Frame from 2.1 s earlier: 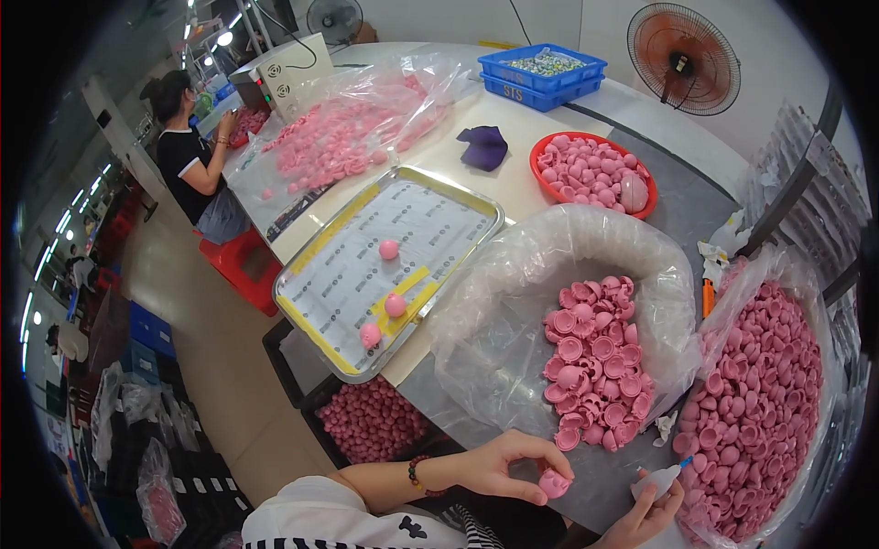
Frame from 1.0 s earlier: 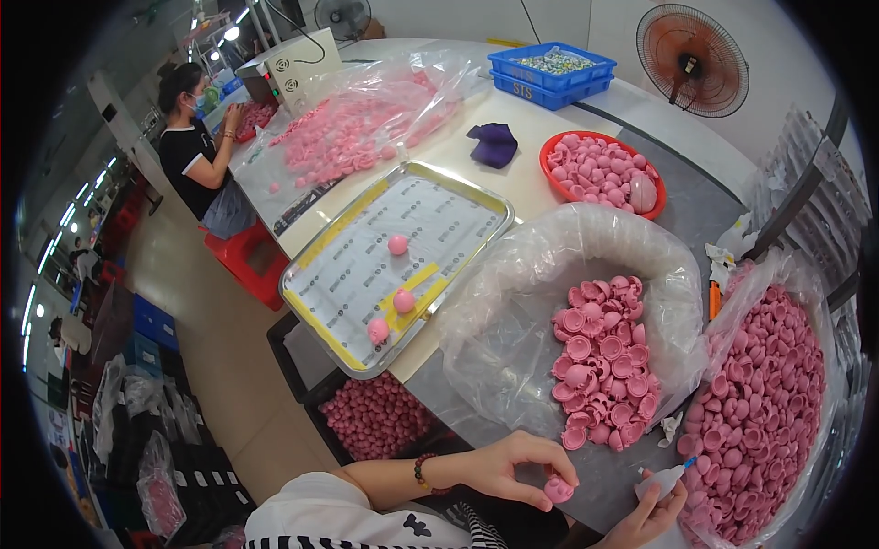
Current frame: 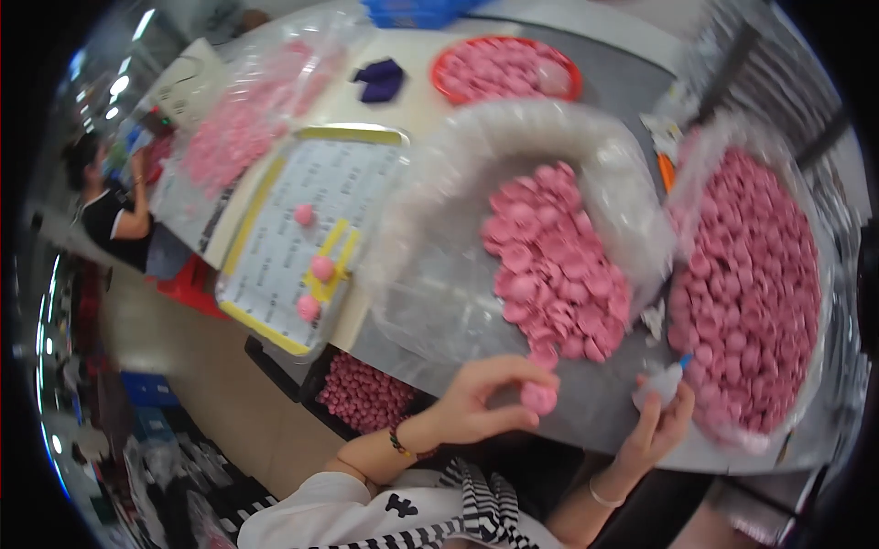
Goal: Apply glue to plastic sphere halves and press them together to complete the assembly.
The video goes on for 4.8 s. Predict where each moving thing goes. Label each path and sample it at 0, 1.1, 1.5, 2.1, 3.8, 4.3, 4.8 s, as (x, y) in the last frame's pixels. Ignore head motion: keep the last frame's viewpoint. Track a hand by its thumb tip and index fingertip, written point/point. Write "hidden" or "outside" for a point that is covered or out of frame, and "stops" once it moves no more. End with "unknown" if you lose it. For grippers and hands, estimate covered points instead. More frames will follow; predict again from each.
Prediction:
glue bottle with blue nozzle: (661, 386) (666, 391) (681, 368) (656, 379) (648, 448) (601, 480) (600, 480)
assembled pink plastic sphere: (538, 397) (515, 396) (335, 348) (305, 295) stops
left hand: (533, 424)/(547, 386) (520, 411)/(522, 387) (317, 359)/(339, 332) (314, 237)/(322, 226) (525, 453)/(545, 403) (519, 455)/(540, 412) (520, 455)/(539, 413)
right hand: (653, 392)/(668, 377) (645, 382)/(661, 375) (652, 362)/(666, 362) (650, 369)/(657, 363) (635, 487)/(650, 437) (550, 522)/(589, 460) (569, 534)/(593, 460)

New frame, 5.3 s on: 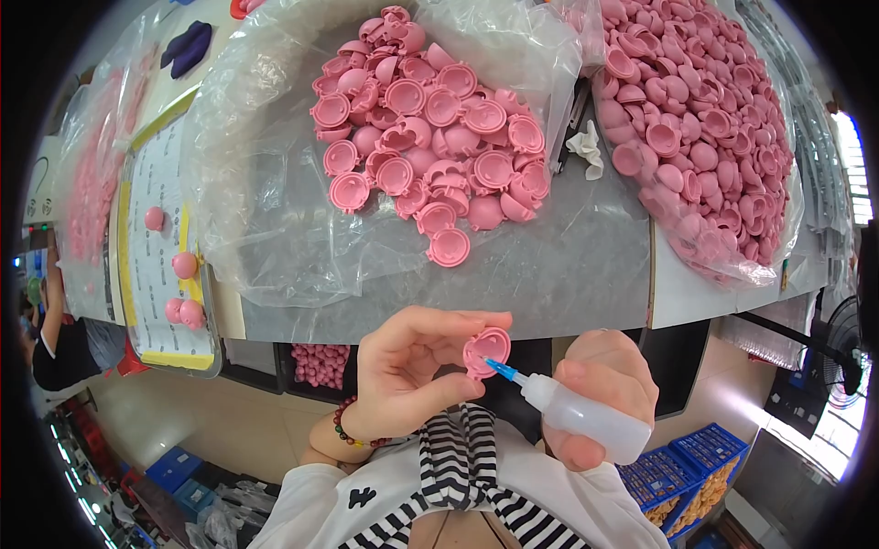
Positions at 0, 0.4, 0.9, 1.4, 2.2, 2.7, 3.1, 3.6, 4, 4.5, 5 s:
glue bottle with blue nozzle: (586, 417) (594, 405) (599, 417) (591, 204) (591, 204) (591, 204) (591, 204) (591, 204) (591, 204) (591, 204) (664, 310)
pink rimmed sphere half: (486, 351) (480, 356) (472, 340) (466, 353) (462, 351) (508, 345) (512, 354) (526, 376) (533, 389) (449, 334) (160, 278)
pink domed sphere half: hidden hidden hidden hidden (630, 267) (549, 362) (524, 354) (540, 378) (540, 385) (453, 334) (160, 278)
left hand: (473, 388)/(474, 327) (473, 390)/(470, 331) (461, 374)/(452, 307) (458, 388)/(456, 324) (449, 379)/(460, 308) (498, 379)/(504, 309) (510, 388)/(514, 324) (528, 407)/(544, 332) (539, 435)/(544, 340) (395, 330)/(470, 294) (169, 278)/(155, 267)
right hand: (563, 492)/(564, 367) (577, 469)/(575, 354) (587, 469)/(598, 368) (603, 236)/(652, 197) (645, 285)/(650, 255) (545, 357)/(560, 330) (519, 372)/(525, 341) (519, 405)/(524, 354) (551, 427)/(527, 357) (576, 230)/(619, 193) (655, 313)/(660, 275)

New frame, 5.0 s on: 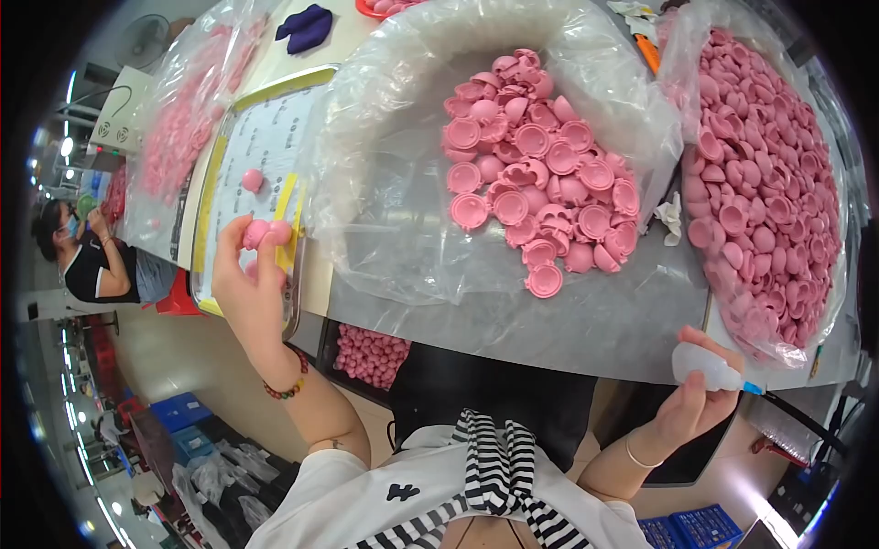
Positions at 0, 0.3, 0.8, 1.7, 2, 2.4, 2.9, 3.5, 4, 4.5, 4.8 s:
glue bottle with blue nozzle: (706, 368) (672, 367) (643, 389) (651, 440) (649, 441) (655, 433) (663, 432) (644, 444) (666, 272) stops
pink rimmed sphere half: (257, 235) (231, 278) stops
pink domed sphere half: (257, 235) (231, 278) stops
pink rimmed sphere half: (544, 280) (544, 280) (580, 350) (571, 365) (572, 367) (572, 371) (572, 376) (562, 362) (558, 376) (563, 387) (561, 374)
left hand: (267, 237)/(253, 222) (479, 294)/(477, 269) (569, 379)/(568, 356) (545, 392)/(563, 340) unknown
right hand: (697, 371)/(708, 340) (655, 377)/(674, 337) (637, 409)/(620, 354) (598, 483)/(636, 402) (595, 481)/(634, 403) (598, 477)/(642, 396) (615, 482)/(647, 393) (593, 486)/(628, 404) (655, 290)/(687, 268) (764, 266)/(781, 257) (702, 344)/(705, 331)

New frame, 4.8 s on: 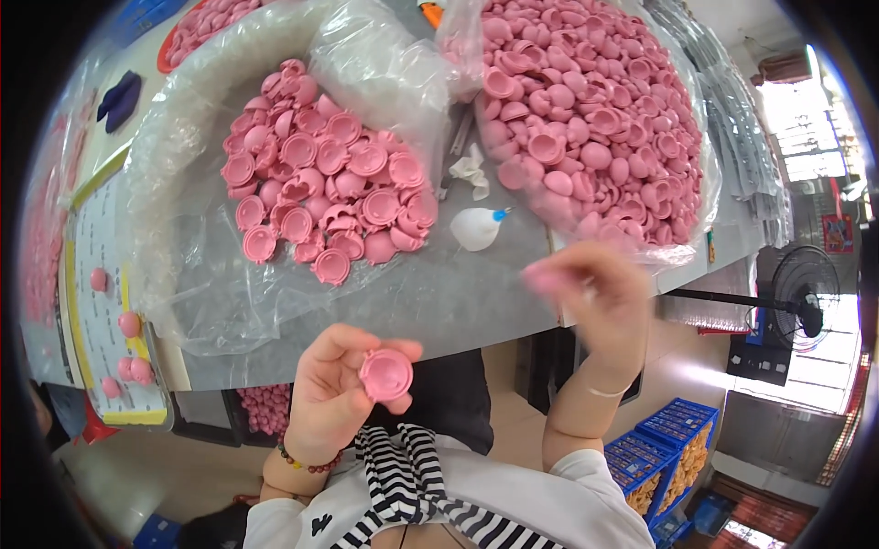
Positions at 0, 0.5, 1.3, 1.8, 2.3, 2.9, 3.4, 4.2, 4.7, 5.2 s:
glue bottle with blue nozzle: (475, 228) (475, 228) (475, 228) (475, 228) (518, 236) (523, 305) (551, 323) (529, 379) (519, 385) (514, 386)
pink rimmed sphere half: (386, 375) (395, 361) (406, 373) (336, 392) (316, 386) (92, 347) stops
pink domed sphere half: (544, 280) (467, 313) (414, 371) (339, 391) (318, 385) (92, 347) stops
pink rimmed sphere half: hidden hidden hidden hidden hidden hidden (339, 362) (421, 368) stops
left hand: (362, 403)/(371, 338) (400, 391)/(385, 331) (434, 401)/(425, 347) (310, 411)/(385, 366) (286, 392)/(377, 364) (260, 277)/(249, 253) (294, 387)/(319, 358) (418, 404)/(408, 343) stops
right hand: (552, 282)/(549, 269) (485, 327)/(487, 291) (431, 380)/(436, 367) (515, 325)/(551, 278) (514, 241)/(523, 219) (530, 321)/(528, 266) (540, 344)/(550, 275) (573, 413)/(507, 342) (553, 426)/(479, 357) (541, 433)/(489, 354)

